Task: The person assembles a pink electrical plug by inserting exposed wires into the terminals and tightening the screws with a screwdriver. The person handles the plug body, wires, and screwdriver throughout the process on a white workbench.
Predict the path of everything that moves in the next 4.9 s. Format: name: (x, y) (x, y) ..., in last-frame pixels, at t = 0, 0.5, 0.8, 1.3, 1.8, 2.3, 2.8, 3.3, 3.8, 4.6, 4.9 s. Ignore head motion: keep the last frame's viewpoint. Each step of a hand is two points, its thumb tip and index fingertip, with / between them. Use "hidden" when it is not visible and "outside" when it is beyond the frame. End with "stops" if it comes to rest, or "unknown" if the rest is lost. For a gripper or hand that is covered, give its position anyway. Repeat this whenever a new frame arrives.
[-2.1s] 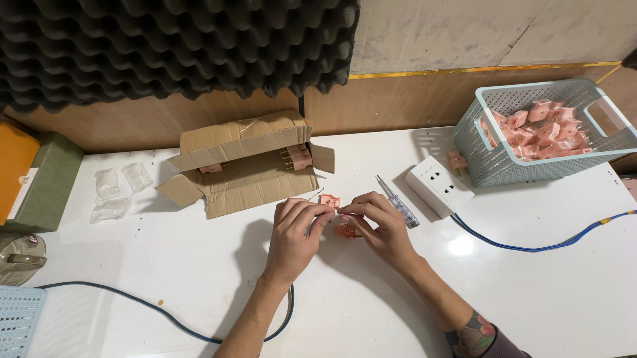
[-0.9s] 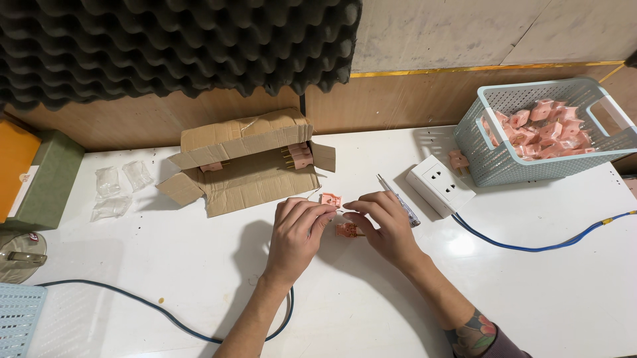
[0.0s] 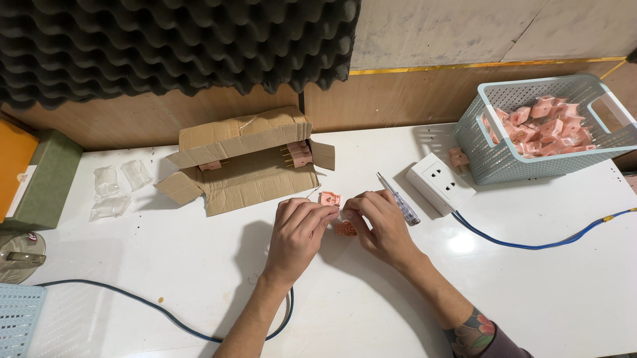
left hand: (336, 213)/(336, 209) (338, 216)/(339, 211) (340, 218)/(341, 210) (331, 212)/(334, 210) (331, 211)/(335, 210) (336, 216)/(341, 214) (332, 214)/(338, 212) (333, 215)/(338, 213) (333, 215)/(338, 213) (338, 214)/(340, 209) (323, 203)/(329, 202)
right hand: (345, 211)/(345, 212) (347, 212)/(348, 215) (349, 212)/(352, 220) (359, 203)/(354, 206) (345, 212)/(346, 210) (350, 210)/(354, 220) (353, 212)/(350, 206) (347, 215)/(348, 218) (364, 203)/(354, 199) (351, 212)/(350, 213) (352, 216)/(350, 217)

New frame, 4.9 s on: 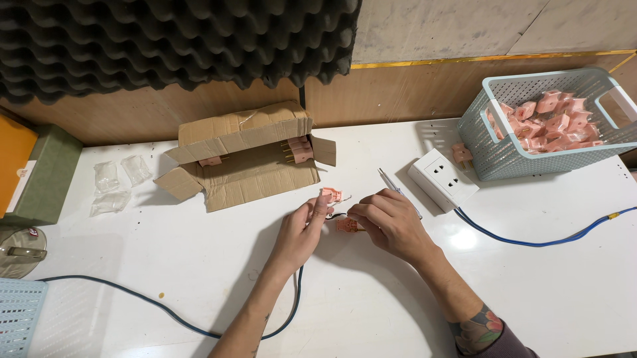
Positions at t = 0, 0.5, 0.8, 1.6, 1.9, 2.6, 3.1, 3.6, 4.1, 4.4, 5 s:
left hand: (324, 199)/(330, 199) (319, 200)/(324, 192) (333, 206)/(337, 200) (339, 210)/(343, 205) (339, 210)/(343, 204) (339, 212)/(343, 211) (340, 213)/(341, 211) (338, 212)/(338, 205) (339, 211)/(339, 210) stops
right hand: (353, 213)/(351, 214) (352, 215)/(352, 207) (371, 189)/(364, 186) (367, 187)/(354, 205) (356, 196)/(350, 200) (353, 205)/(353, 197) (352, 205)/(350, 204) (347, 210)/(346, 209) (345, 212)/(346, 211) (355, 203)/(351, 201) (351, 210)/(351, 205)

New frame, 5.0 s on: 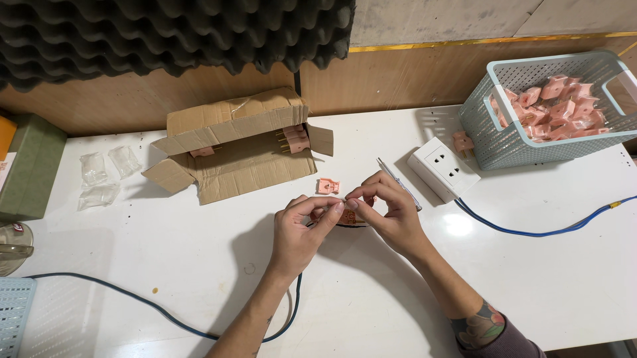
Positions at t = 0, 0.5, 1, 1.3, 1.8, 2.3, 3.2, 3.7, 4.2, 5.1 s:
right hand: (350, 203)/(349, 198) (351, 206)/(350, 203) (354, 204)/(350, 203) (357, 201)/(354, 200) (355, 198)/(354, 186) (352, 196)/(353, 196) (353, 201)/(352, 197) (354, 198)/(352, 194) (351, 200)/(350, 200) (349, 201)/(347, 201)

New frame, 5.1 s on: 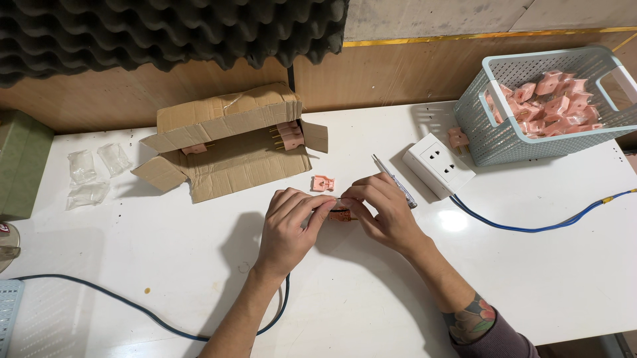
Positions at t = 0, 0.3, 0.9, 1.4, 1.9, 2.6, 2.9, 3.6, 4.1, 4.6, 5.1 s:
open pink plug body: (340, 215) (340, 215) (340, 215) (340, 215) (338, 215) (337, 215) (337, 216) (337, 215) (322, 222) stops
left hand: (331, 202)/(332, 198) (333, 205)/(333, 205) (324, 197)/(324, 198) (329, 197)/(330, 198) (300, 189)/(302, 195) (329, 205)/(327, 210) (329, 203)/(329, 210) (332, 205)/(331, 211) (330, 203)/(329, 205) (344, 211)/(345, 210) (346, 215)/(348, 213)
right hand: (345, 198)/(342, 198) (350, 198)/(348, 203) (347, 196)/(346, 187) (346, 200)/(346, 197) (356, 213)/(358, 205) (352, 213)/(351, 208) (353, 212)/(349, 206) (354, 211)/(347, 205) (357, 208)/(353, 204) (357, 212)/(353, 205) (355, 216)/(351, 210)

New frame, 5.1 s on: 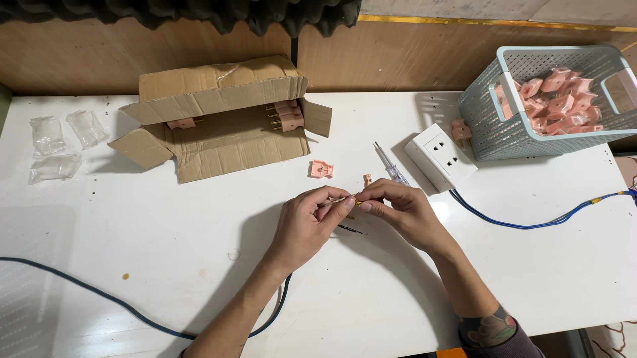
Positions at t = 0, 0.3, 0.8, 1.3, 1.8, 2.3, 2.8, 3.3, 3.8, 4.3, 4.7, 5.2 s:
open pink plug body: (324, 210) (324, 210) (324, 210) (324, 210) (324, 210) hidden hidden hidden hidden (336, 207) stops
brass plug pin: (359, 203) (363, 199) (372, 202) (370, 200) (367, 199) (364, 200) (359, 201) (358, 202) (355, 203) (347, 204) stops
left hand: (350, 205)/(351, 203) (345, 199)/(348, 198) (344, 202)/(347, 189) (348, 205)/(348, 199) (346, 202)/(346, 198) (346, 203)/(345, 199) (343, 204)/(344, 201) (343, 204)/(348, 189) (346, 207)/(348, 205) (337, 216)/(340, 192) (322, 207)/(330, 203) (334, 218)/(337, 196)
right hand: (359, 206)/(354, 199) (368, 204)/(364, 200) (374, 203)/(370, 201) (372, 204)/(370, 198) (368, 204)/(365, 198) (365, 203)/(361, 197) (362, 206)/(359, 199) (362, 206)/(358, 199) (360, 205)/(356, 201) (352, 207)/(350, 204) stops

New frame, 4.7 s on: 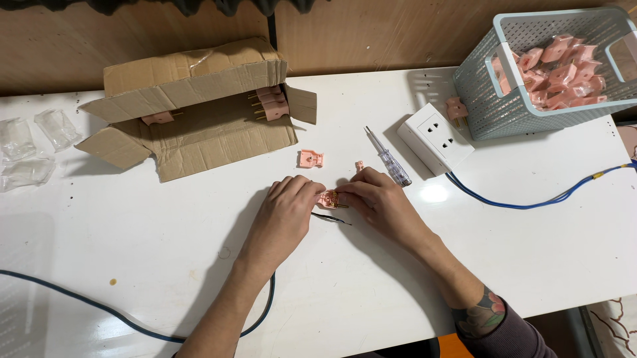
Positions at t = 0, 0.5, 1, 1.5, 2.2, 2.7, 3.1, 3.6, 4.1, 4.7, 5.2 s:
clear-handled tester screwdriver: (388, 157) (388, 157) (388, 157) (388, 157) (388, 157) (388, 157) (388, 157) (396, 149) (381, 173) (370, 182) (365, 185)
left hand: (311, 198)/(320, 195) (325, 209)/(327, 187) (326, 209)/(333, 195) (327, 207)/(334, 195) (325, 211)/(327, 189) (325, 210)/(326, 192) (323, 207)/(326, 192) (322, 206)/(325, 194) (322, 209)/(324, 201) stops
right hand: (344, 197)/(340, 190) (342, 197)/(340, 192) (346, 196)/(340, 192) (348, 193)/(343, 190) (347, 194)/(343, 193) (347, 193)/(341, 191) (365, 174)/(361, 165) (399, 160)/(401, 144) (386, 176)/(382, 158) (378, 183)/(369, 166) (372, 186)/(363, 162)

